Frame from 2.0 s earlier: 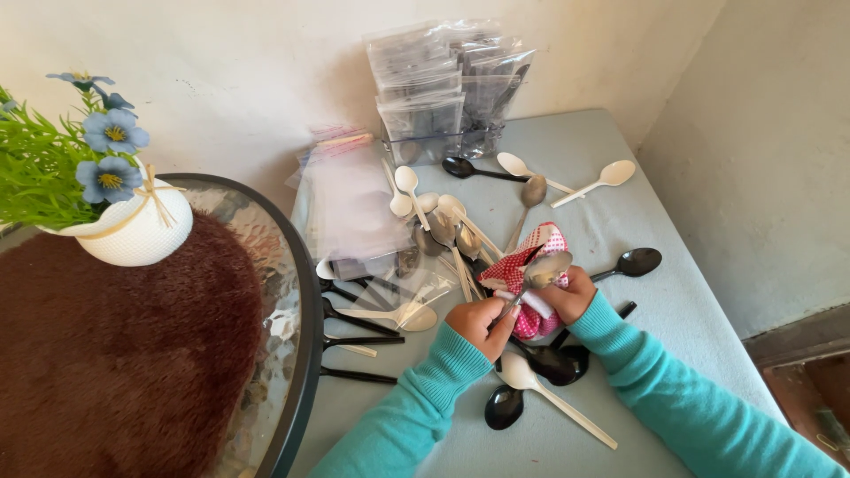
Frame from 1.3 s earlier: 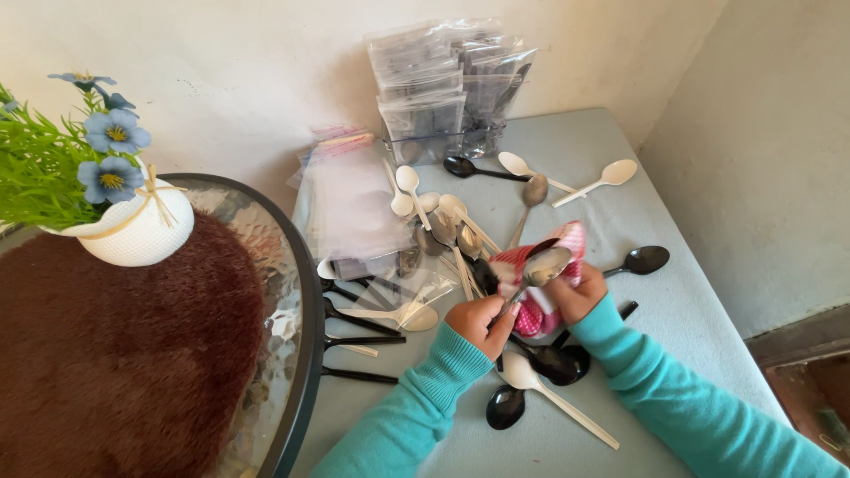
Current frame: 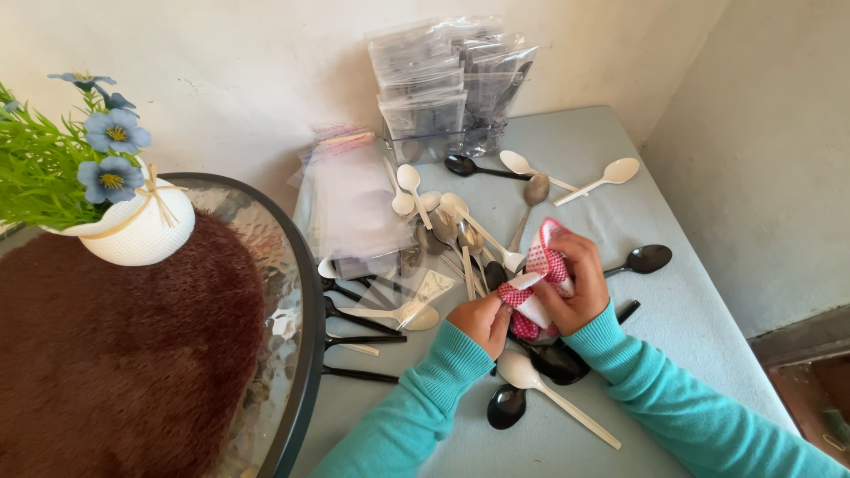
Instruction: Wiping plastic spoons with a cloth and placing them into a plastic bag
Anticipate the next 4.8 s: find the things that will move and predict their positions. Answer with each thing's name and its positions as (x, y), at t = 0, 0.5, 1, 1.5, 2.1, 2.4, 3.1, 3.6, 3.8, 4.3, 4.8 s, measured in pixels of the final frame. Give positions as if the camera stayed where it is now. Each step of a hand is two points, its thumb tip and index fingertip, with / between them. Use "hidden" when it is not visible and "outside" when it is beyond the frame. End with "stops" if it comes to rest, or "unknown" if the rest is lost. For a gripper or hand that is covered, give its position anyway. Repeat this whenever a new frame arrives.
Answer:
red and white checkered cloth: (537, 281) (534, 296) (546, 286) (550, 286) (541, 287) (550, 288) (541, 285) (549, 284) (549, 284) (570, 266) (549, 282)
pair of metal spoons: hidden hidden (515, 295) (519, 294) (520, 295) (520, 295) (517, 294) (514, 294) (513, 294) (505, 265) (520, 274)
left hand: (508, 304)/(508, 306) (511, 310)/(507, 319) (515, 307)/(504, 316) (519, 310)/(506, 315) (513, 308)/(506, 314) (518, 310)/(513, 310) (513, 308)/(506, 315) (515, 308)/(505, 315) (516, 309)/(504, 317) (495, 291)/(499, 300) (508, 301)/(503, 316)
right hand: (531, 277)/(551, 245) (525, 287)/(532, 270) (554, 261)/(554, 259) (558, 244)/(553, 252) (538, 278)/(552, 250) (569, 259)/(557, 270) (536, 275)/(551, 249) (552, 251)/(553, 251) (540, 253)/(549, 245) (602, 234)/(595, 223) (562, 250)/(557, 254)

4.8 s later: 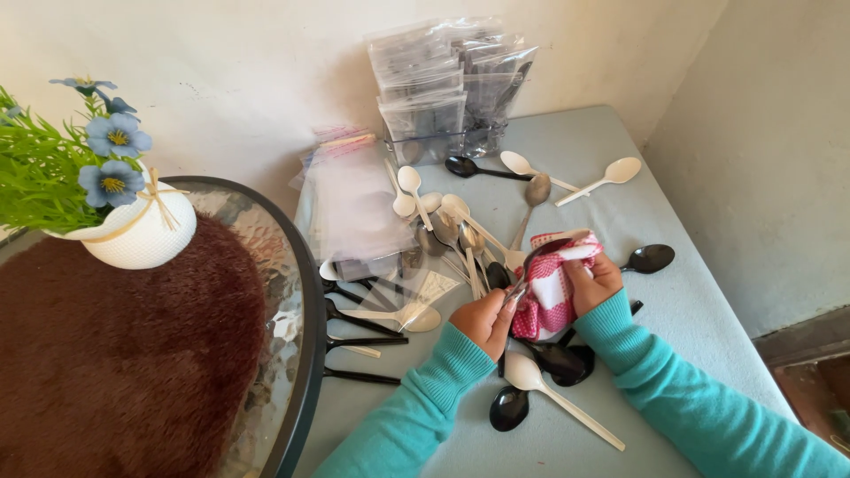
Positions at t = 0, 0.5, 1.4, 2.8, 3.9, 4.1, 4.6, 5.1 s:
red and white checkered cloth: (551, 284) (542, 291) (539, 294) (540, 296) (535, 304) (547, 293) (548, 289) (540, 298)
pair of metal spoons: (522, 276) (518, 279) (516, 276) (528, 273) (542, 261) (536, 259) (531, 258) (525, 259)
left hand: (510, 303)/(505, 318) (507, 300)/(502, 318) (504, 300)/(507, 311) (511, 306)/(517, 300) (510, 301)/(511, 306) (512, 301)/(509, 305) stops
right hand: (565, 252)/(559, 256) (542, 267)/(543, 265) (536, 280)/(538, 278) (542, 283)/(544, 285) (530, 287)/(530, 286) (552, 260)/(548, 266) (558, 251)/(554, 250) (542, 273)/(544, 269)

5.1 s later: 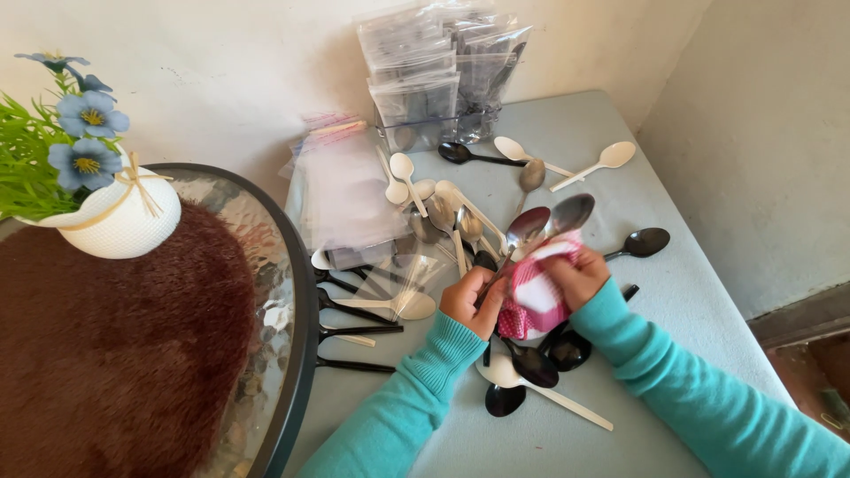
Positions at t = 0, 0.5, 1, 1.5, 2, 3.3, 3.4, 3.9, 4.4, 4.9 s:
red and white checkered cloth: (538, 285) (544, 273) (563, 253) (555, 254) (536, 266) (578, 235) (558, 231) (527, 258) (537, 252) (526, 260)
pair of metal spoons: (523, 246) (508, 245) (484, 229) (492, 234) (480, 227) (507, 262) (520, 277) (524, 288) (529, 287) (510, 262)
left hand: (504, 281)/(502, 293) (492, 276)/(496, 279) (479, 272)/(476, 241) (489, 281)/(488, 242) (495, 291)/(473, 233) (499, 280)/(500, 281) (511, 292)/(511, 295) (513, 291)/(513, 313) (513, 300)/(518, 307) (494, 277)/(509, 273)
right hand: (540, 260)/(542, 256) (561, 230)/(557, 231) (596, 211)/(590, 215) (562, 249)/(567, 211) (550, 261)/(545, 227) (604, 211)/(609, 200) (580, 202)/(568, 192) (588, 231)/(533, 229) (578, 288)/(538, 207) (567, 239)/(541, 203)

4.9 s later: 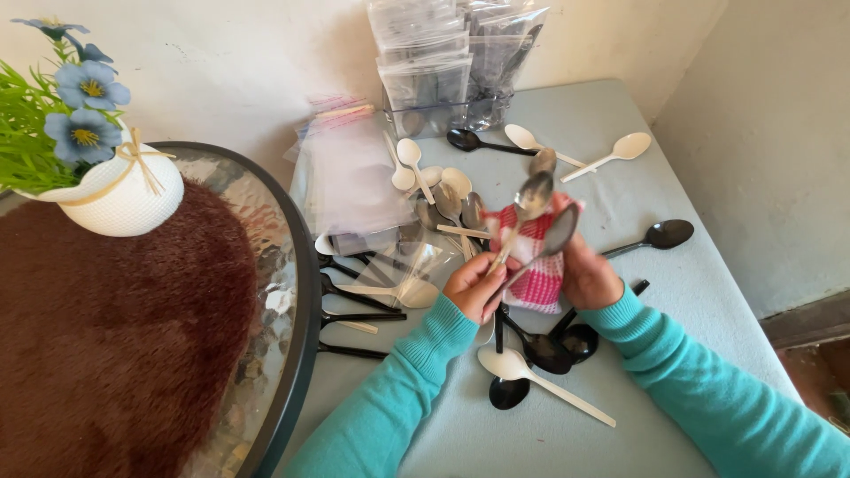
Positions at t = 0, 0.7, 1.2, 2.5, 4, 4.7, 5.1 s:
red and white checkered cloth: (534, 252) (570, 209) (556, 209) (537, 226) (555, 210) (543, 213) (582, 197)
left hand: (501, 269)/(517, 265) (508, 281)/(522, 278) (506, 277)/(519, 266) (507, 277)/(519, 263) (516, 280)/(523, 271) (511, 275)/(519, 272) (519, 282)/(524, 275)
right hand: (577, 231)/(552, 194) (655, 209)/(613, 167) (641, 209)/(597, 169) (570, 249)/(564, 191) (561, 258)/(584, 193) (540, 271)/(569, 198) (563, 256)/(601, 186)

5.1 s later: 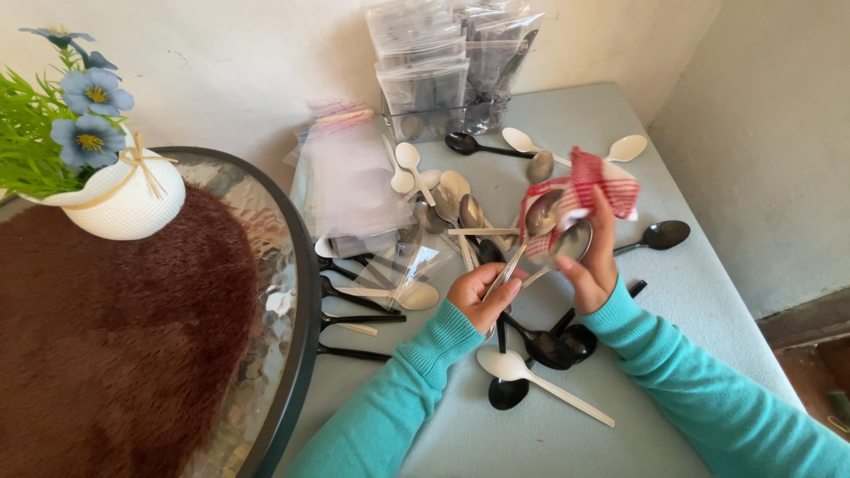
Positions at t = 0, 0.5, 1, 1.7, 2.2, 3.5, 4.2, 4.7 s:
red and white checkered cloth: (579, 197) (596, 204) (609, 205) (609, 205) (609, 205) (641, 212) (634, 226) (634, 226)
pair of metal spoons: (529, 260) (499, 234) (543, 262) (571, 234) (567, 231) (595, 224) (564, 242) (533, 263)
clear plastic bag: (405, 264) (405, 264) (405, 264) (405, 259) (439, 252) (469, 238) (467, 231) (453, 239)
left hand: (518, 281)/(522, 275) (491, 264)/(496, 253) (525, 290)/(532, 265) (439, 284)/(431, 232) (468, 264)/(486, 262) (461, 251)/(462, 261) (465, 256)/(458, 260) (478, 252)/(486, 241)
right hand: (561, 256)/(597, 186) (604, 210)/(620, 181) (534, 281)/(519, 300) (556, 230)/(532, 243) (550, 231)/(533, 234) (576, 235)/(584, 235) (543, 252)/(546, 245) (518, 284)/(514, 274)

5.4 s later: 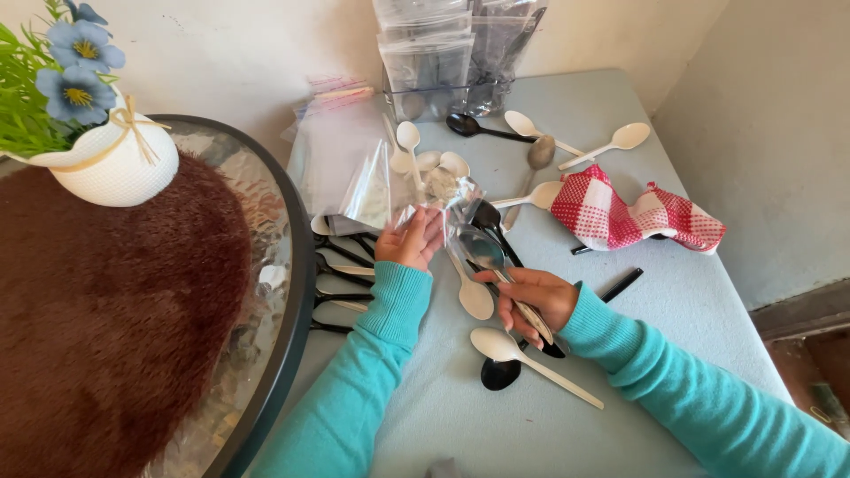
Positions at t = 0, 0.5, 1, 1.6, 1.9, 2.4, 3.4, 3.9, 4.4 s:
pair of metal spoons: (506, 281) (511, 276) (511, 283) (512, 282) (504, 276) (463, 234) (474, 259) (459, 253) (446, 251)
clear plastic bag: (409, 194) (401, 214) (408, 222) (427, 217) (476, 232) (427, 210) (467, 241) (430, 245) (420, 253)
left hand: (424, 210)/(421, 207) (414, 206)/(421, 213) (461, 228)/(460, 222) (444, 218)/(443, 209) (497, 253)/(487, 243) (432, 218)/(422, 217) (526, 276)/(523, 275) (510, 257)/(503, 256) (493, 245)/(494, 270)
right hand: (505, 286)/(477, 278) (513, 273)/(485, 273) (505, 276)/(492, 292) (507, 275)/(477, 287) (521, 271)/(500, 292) (509, 272)/(507, 255) (524, 283)/(533, 227) (516, 264)/(518, 245) (520, 218)/(509, 215)

